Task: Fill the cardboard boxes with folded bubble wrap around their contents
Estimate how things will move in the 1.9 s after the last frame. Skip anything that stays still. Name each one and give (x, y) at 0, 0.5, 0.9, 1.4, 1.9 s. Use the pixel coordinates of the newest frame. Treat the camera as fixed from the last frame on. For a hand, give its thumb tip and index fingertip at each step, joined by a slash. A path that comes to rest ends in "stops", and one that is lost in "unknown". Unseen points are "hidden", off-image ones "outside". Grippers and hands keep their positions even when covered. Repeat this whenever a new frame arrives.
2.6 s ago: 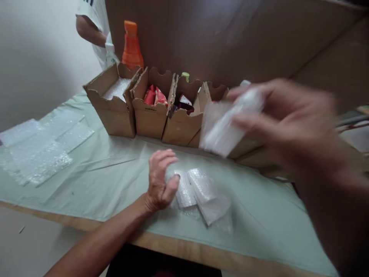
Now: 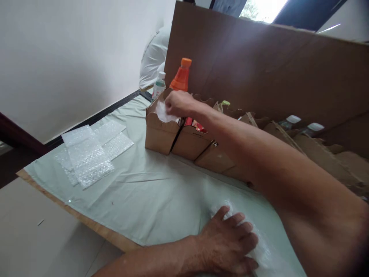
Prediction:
large folded bubble wrap sheet: (165, 112) (350, 180) (255, 250) (261, 234) (241, 249)
left hand: (260, 265)/(253, 238) (249, 253)/(252, 224) (215, 198)/(209, 187) (256, 208)/(226, 197) unknown
right hand: (172, 110)/(170, 110) outside outside (327, 270)/(294, 237) outside/(271, 239)

